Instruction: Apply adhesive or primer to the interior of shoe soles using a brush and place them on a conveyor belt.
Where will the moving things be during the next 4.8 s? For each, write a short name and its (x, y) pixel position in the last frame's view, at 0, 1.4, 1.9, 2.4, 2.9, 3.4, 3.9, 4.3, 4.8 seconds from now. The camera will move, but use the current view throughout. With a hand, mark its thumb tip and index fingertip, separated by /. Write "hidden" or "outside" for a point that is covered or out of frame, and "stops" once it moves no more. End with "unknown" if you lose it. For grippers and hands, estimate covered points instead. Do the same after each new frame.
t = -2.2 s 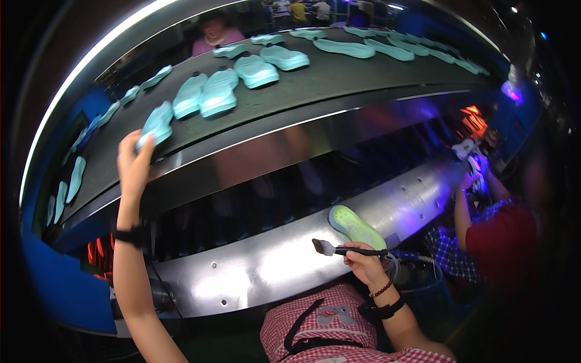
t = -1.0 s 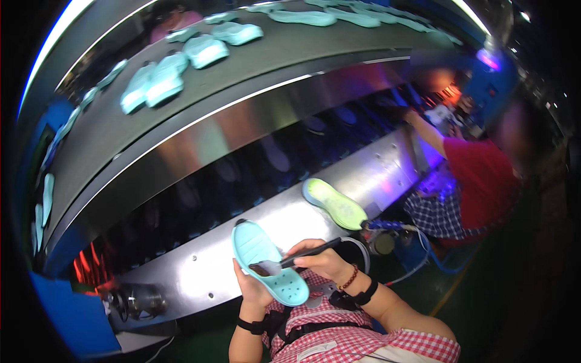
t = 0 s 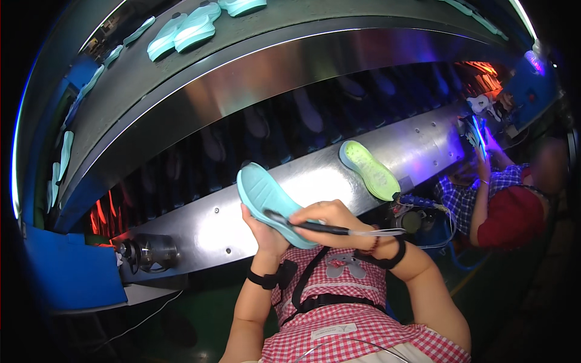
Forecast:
black-handled glue brush: (313, 226) (323, 216) (320, 209) (324, 218) (318, 209) (306, 217) (316, 203) (331, 226) (317, 217)
turquoise shoe sole: (275, 206) (294, 216) (294, 218) (305, 211) (280, 201) (233, 197) (242, 193) (239, 202) (247, 209)
left hand: (243, 205)/(271, 187) (254, 213)/(286, 194) (257, 213)/(285, 196) (270, 204)/(302, 190) (243, 197)/(280, 179) (195, 206)/(231, 170) (201, 211)/(233, 174) (198, 217)/(230, 178) (206, 226)/(233, 189)
right hand: (302, 231)/(294, 221) (311, 229)/(303, 220) (316, 214)/(311, 201) (318, 227)/(313, 212) (310, 212)/(304, 204) (295, 232)/(285, 222) (310, 214)/(303, 202) (318, 242)/(308, 233) (314, 229)/(306, 220)

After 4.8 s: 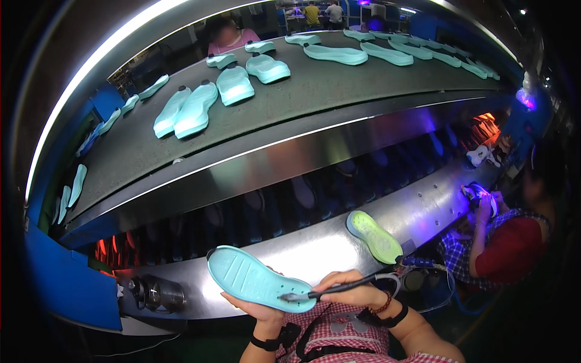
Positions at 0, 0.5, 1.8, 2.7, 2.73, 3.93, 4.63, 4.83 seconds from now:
black-handled glue brush: (327, 290) (334, 287) (349, 293) (334, 277) (333, 280) (324, 274) (331, 286) (337, 270)
turquoise shoe sole: (260, 281) (267, 271) (309, 287) (297, 288) (298, 285) (289, 276) (278, 270) (279, 269)
left hand: (220, 293)/(247, 262) (227, 290)/(258, 257) (270, 289)/(298, 284) (254, 275)/(298, 263) (254, 275)/(293, 261) (245, 274)/(279, 257) (235, 274)/(270, 249) (232, 273)/(267, 245)
right hand: (324, 301)/(316, 293) (334, 292)/(327, 285) (352, 304)/(340, 298) (323, 285)/(318, 277) (321, 289)/(316, 281) (318, 285)/(312, 277) (326, 295)/(318, 286) (331, 289)/(324, 281)

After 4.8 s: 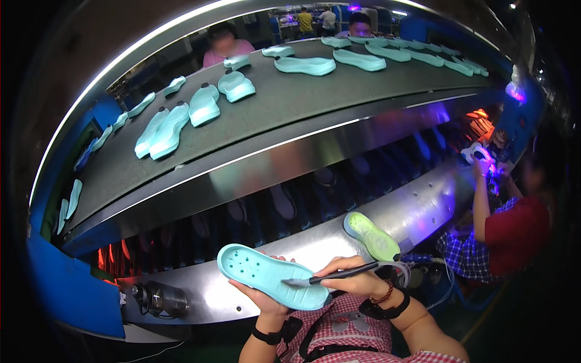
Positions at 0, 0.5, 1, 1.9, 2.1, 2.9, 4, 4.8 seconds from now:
black-handled glue brush: (330, 275) (340, 303) (332, 287) (335, 293) (336, 302) (357, 295) (343, 247) (362, 253)
turquoise shoe sole: (273, 277) (269, 278) (262, 269) (275, 248) (279, 247) (315, 284) (303, 269) (92, 182)
left hand: (227, 282)/(260, 253) (223, 286)/(257, 251) (225, 281)/(261, 250) (246, 274)/(275, 249) (248, 266)/(279, 247) (294, 279)/(308, 282) (281, 276)/(298, 266) (69, 203)/(86, 195)
right hand: (325, 294)/(317, 286) (338, 308)/(329, 300) (334, 291)/(326, 285) (329, 301)/(320, 294) (333, 313)/(325, 306) (360, 299)/(348, 300) (337, 246)/(333, 242) (366, 252)/(360, 247)

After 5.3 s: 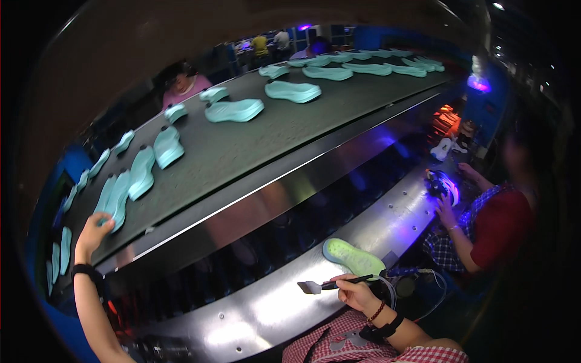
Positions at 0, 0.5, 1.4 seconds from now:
black-handled glue brush: (334, 284) (336, 277) (348, 276)
turquoise shoe sole: (104, 198) (96, 203) (197, 138)
turquoise shoe sole: (118, 200) (119, 183) (231, 127)
turquoise shoe sole: (142, 172) (142, 172) (262, 108)
turquoise shoe sole: (167, 146) (167, 146) (267, 93)
turquoise shoe sole: (234, 110) (234, 110) (288, 85)
left hand: (111, 225)/(108, 218) (115, 201)/(105, 207) (200, 159)/(193, 150)
right hand: (339, 282)/(332, 279) (339, 276)/(334, 274) (354, 273)/(348, 271)

